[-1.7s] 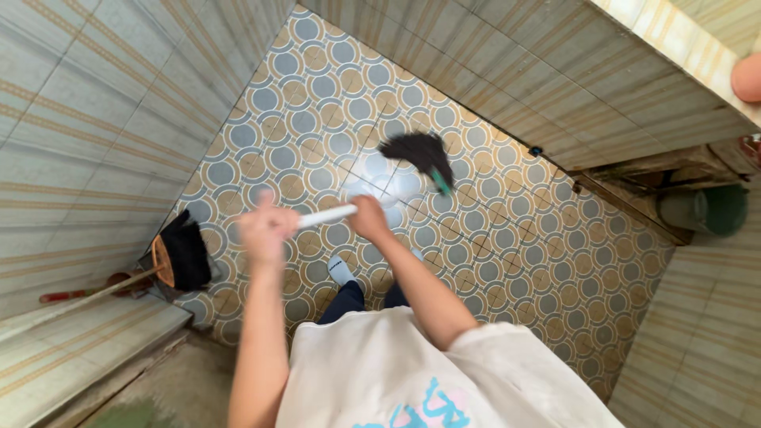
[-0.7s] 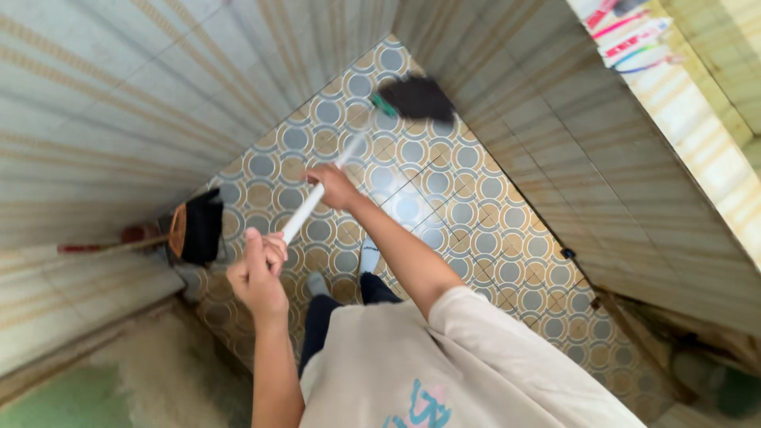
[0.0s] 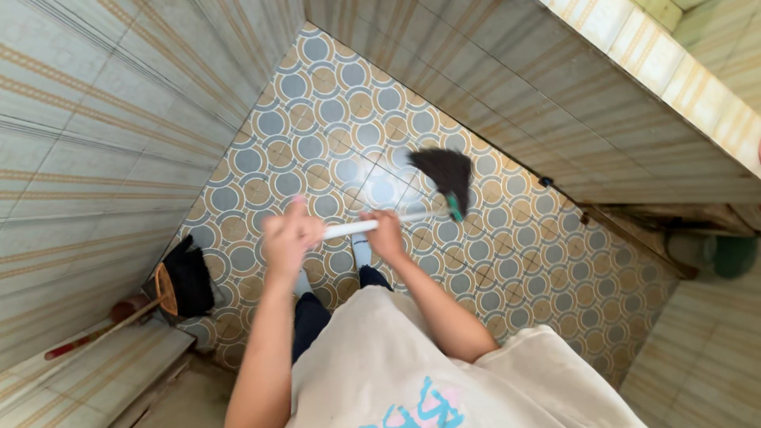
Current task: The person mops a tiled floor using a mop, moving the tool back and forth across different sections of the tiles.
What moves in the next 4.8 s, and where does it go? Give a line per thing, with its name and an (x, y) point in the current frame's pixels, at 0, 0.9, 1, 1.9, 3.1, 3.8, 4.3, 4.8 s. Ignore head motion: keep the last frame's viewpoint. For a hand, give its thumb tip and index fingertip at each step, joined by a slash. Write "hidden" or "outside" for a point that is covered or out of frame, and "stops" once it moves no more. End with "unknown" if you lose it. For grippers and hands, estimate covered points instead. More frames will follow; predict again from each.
mop with white handle and dark strings: (407, 219) (248, 188) (239, 192) (457, 246) (186, 205) (456, 261) (411, 243) (216, 290)
left hand: (294, 201)/(300, 244) (81, 330)/(142, 359) (57, 353)/(129, 374) (397, 191)/(393, 221) outside/(16, 377) (392, 210)/(379, 238) (305, 220)/(294, 268) outside
right hand: (362, 216)/(364, 223) (211, 239)/(231, 240) (200, 252)/(221, 250) (412, 236)/(411, 228) (127, 252)/(158, 254) (408, 252)/(405, 244) (354, 232)/(362, 244) (173, 330)/(200, 325)

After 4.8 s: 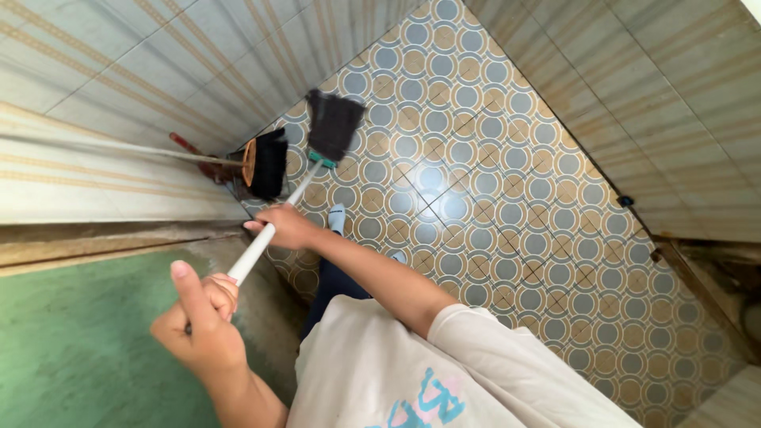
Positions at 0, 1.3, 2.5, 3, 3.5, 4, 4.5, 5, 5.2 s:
mop with white handle and dark strings: (298, 190) (396, 151) (480, 214) (379, 74) (361, 75) (479, 162) (440, 77) outside (360, 15)
left hand: (172, 274)/(220, 324) (256, 44)/(244, 106) (451, 142)/(423, 166) (279, 69)/(292, 133) (167, 51)/(204, 120) (430, 99)/(417, 125) (347, 38)/(339, 83) outside/(207, 57) outside/(181, 26)
right hand: (248, 229)/(268, 232) (334, 138)/(333, 150) (449, 191)/(443, 204) (318, 96)/(328, 110) (297, 109)/(294, 105) (445, 146)/(444, 154) (402, 88)/(402, 75) (265, 36)/(282, 55) (281, 38)/(291, 50)

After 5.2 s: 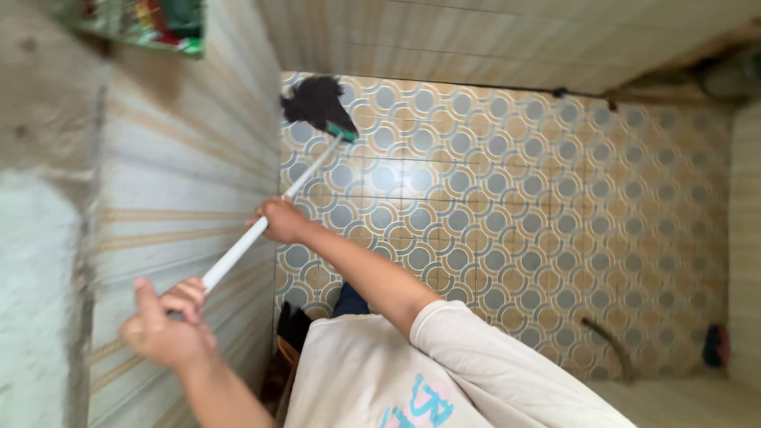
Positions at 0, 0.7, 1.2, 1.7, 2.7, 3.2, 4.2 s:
mop with white handle and dark strings: (302, 178) (522, 240) (446, 196) (306, 182) (530, 322) (455, 148) (454, 359)
left hand: (133, 284)/(181, 322) (467, 196)/(459, 231) (344, 177)/(348, 229) (59, 278)/(128, 329) (498, 278)/(473, 303) (393, 119)/(376, 181) (502, 307)/(462, 314)
right hand: (250, 226)/(262, 226) (468, 233)/(472, 240) (385, 193)/(387, 201) (227, 216)/(233, 219) (477, 289)/(478, 300) (375, 132)/(372, 148) (413, 303)/(410, 306)

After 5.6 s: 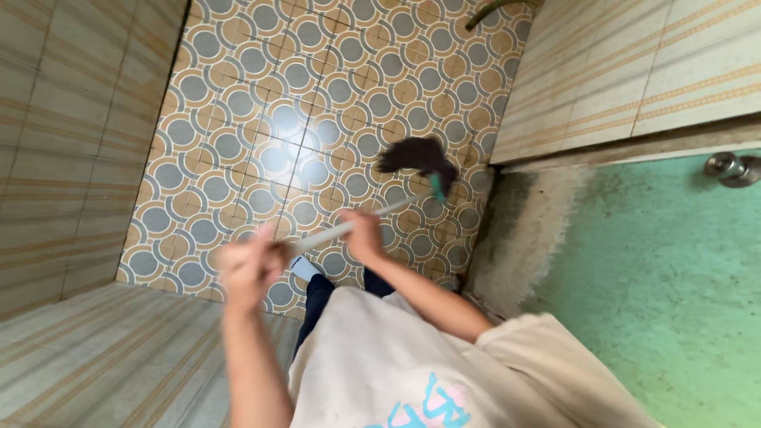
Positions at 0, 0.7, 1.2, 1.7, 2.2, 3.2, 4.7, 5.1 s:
mop with white handle and dark strings: (386, 209) (200, 190) (201, 204) (416, 164) (429, 147) (168, 267) (251, 140) (211, 246)
left hand: (277, 248)/(276, 236) (124, 315)/(176, 341) (55, 365)/(125, 373) (310, 182)/(328, 215) (335, 162)/(340, 199) outside (135, 273)/(172, 292) outside
right hand: (347, 229)/(340, 217) (200, 227)/(221, 225) (195, 257)/(207, 250) (379, 182)/(378, 177) (389, 154)/(398, 164) (196, 333)/(212, 319) (241, 203)/(249, 199) (217, 317)/(217, 314)

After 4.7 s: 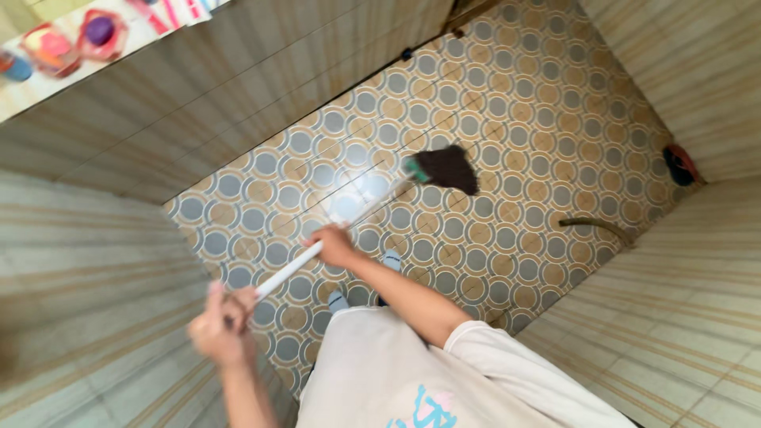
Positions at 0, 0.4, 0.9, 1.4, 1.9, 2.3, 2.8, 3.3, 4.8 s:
mop with white handle and dark strings: (361, 215) (263, 277) (358, 254) (544, 285) (470, 239) (337, 225) (327, 243) (518, 201) (355, 240)
left hand: (214, 288)/(232, 325) outside (148, 336)/(175, 376) (500, 250)/(479, 282) (377, 232)/(377, 270) (197, 355)/(243, 393) (144, 423)/outside (438, 204)/(433, 235) (171, 402)/(207, 416)
right hand: (303, 248)/(311, 248) (215, 343)/(215, 339) (301, 287)/(298, 285) (494, 267)/(495, 265) (418, 239)/(417, 236) (285, 266)/(296, 268) (286, 304)/(284, 300) (467, 215)/(470, 212) (308, 301)/(305, 296)

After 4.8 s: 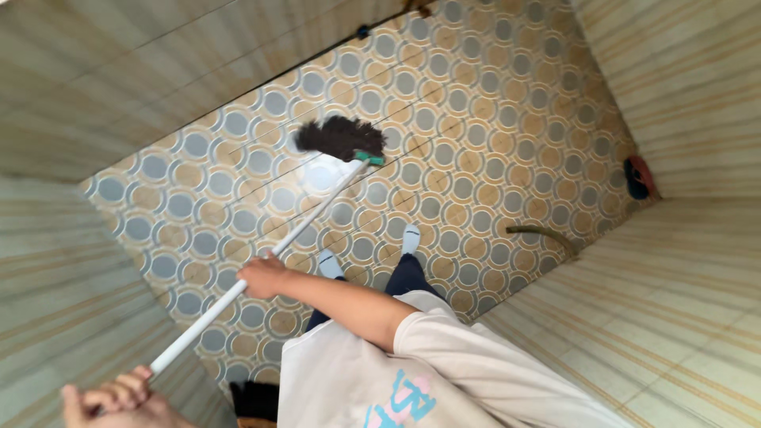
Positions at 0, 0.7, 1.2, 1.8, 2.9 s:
mop with white handle and dark strings: (297, 229) (493, 199) (352, 180) (270, 231) (432, 166)
left hand: (70, 402)/(116, 416) (416, 178)/(410, 213) (213, 261)/(240, 298) outside (315, 193)/(326, 226)
right hand: (245, 292)/(244, 286) (447, 198)/(450, 201) (315, 216)/(311, 211) (243, 300)/(239, 297) (389, 183)/(387, 180)

